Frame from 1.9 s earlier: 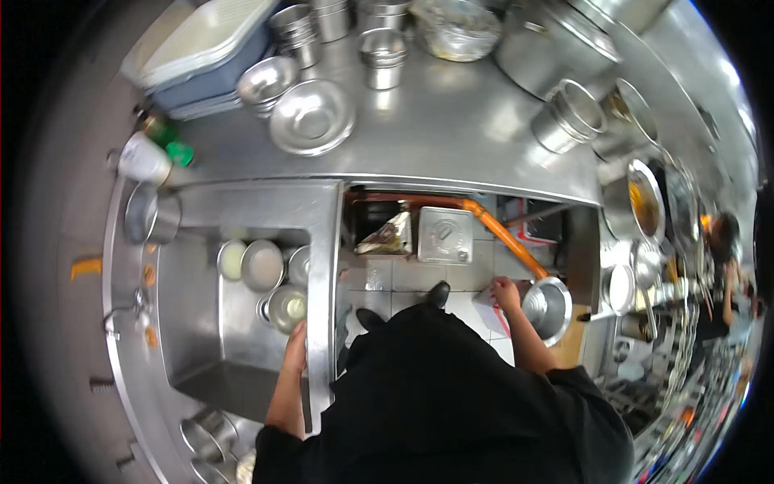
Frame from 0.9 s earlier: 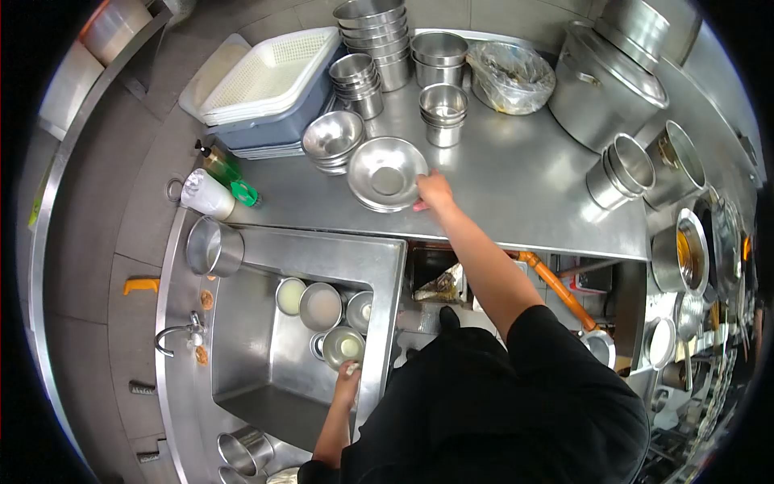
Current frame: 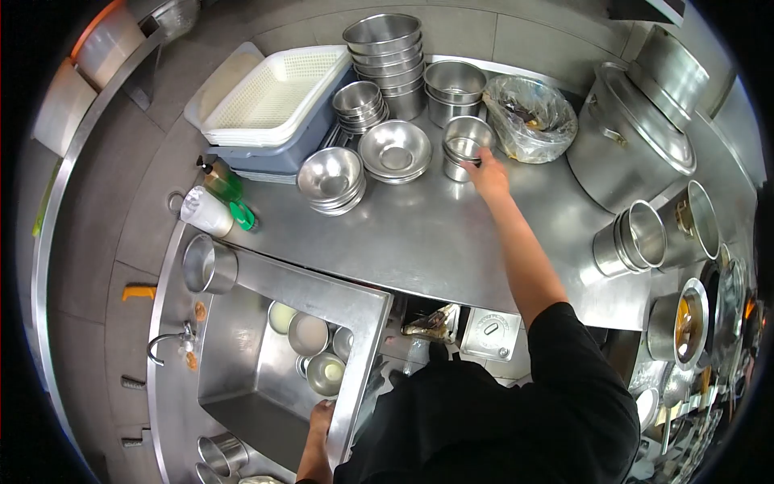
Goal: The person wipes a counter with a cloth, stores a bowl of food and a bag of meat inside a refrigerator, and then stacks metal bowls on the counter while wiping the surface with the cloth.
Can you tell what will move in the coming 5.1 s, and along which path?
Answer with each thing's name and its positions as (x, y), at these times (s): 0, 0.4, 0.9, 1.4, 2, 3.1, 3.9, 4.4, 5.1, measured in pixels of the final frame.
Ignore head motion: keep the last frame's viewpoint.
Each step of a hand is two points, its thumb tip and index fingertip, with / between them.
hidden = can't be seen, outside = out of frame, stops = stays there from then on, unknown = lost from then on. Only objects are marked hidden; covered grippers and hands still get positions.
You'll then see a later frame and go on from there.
white cloth: (327, 404) (332, 406) (334, 405) (330, 399) (284, 334) (418, 165) (460, 142) (419, 234) (413, 253)
stack of wide shallow steel bowls: (394, 151) (394, 151) (394, 151) (394, 151) (437, 188) (483, 213) (483, 213) (481, 210) (437, 193)
short stack of small steel cups: (467, 148) (443, 82) (372, 90) hidden hidden hidden hidden hidden hidden
tall stack of small steel cups: (360, 108) (360, 108) (360, 108) (475, 123) (532, 153) (532, 153) (532, 153) (532, 153) (428, 110)
left hand: (334, 399)/(333, 400) (338, 398)/(335, 398) (337, 400)/(336, 400) (333, 390)/(330, 389) (263, 319)/(275, 317) (436, 164)/(403, 140) (479, 156)/(476, 140) (419, 253)/(429, 247) (416, 274)/(424, 262)
right hand: (466, 160)/(482, 148) (425, 106)/(442, 99) (355, 102)/(367, 87) (471, 126)/(483, 114) (464, 195)/(470, 195) (558, 277)/(560, 270) (552, 272)/(555, 268) (510, 223)/(508, 219) (437, 112)/(459, 107)

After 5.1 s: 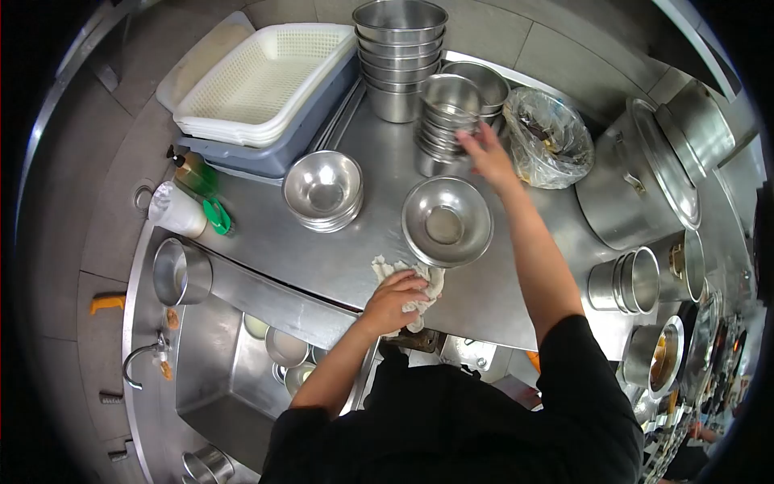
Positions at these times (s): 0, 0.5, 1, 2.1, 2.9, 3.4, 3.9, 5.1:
white cloth: (414, 286) (412, 285) (413, 287) (418, 275) (541, 311) (249, 387) (425, 308) (509, 227)
stack of wide shallow steel bowls: (446, 221) (446, 221) (446, 221) (402, 185) (375, 132) stops
tall stack of small steel cups: (449, 123) (355, 124) (424, 132) (592, 202) (592, 202) (592, 202) (592, 202) (612, 263)
stack of three steel pots: (624, 281) (624, 281) (624, 281) (624, 281) (624, 281) (624, 281) (550, 267) (476, 137)
left hand: (415, 309)/(424, 297) (414, 308)/(423, 293) (419, 306)/(429, 292) (418, 305)/(428, 288) (554, 338)/(565, 322) (244, 377)/(237, 368) (425, 311)/(413, 288) (542, 228)/(526, 200)
right hand: (462, 130)/(481, 123) (447, 165)/(461, 134) (443, 142)/(457, 128) (438, 180)/(441, 175) (546, 350)/(538, 349) (635, 336)/(635, 331) (598, 280)/(603, 254) (625, 295)/(633, 291)

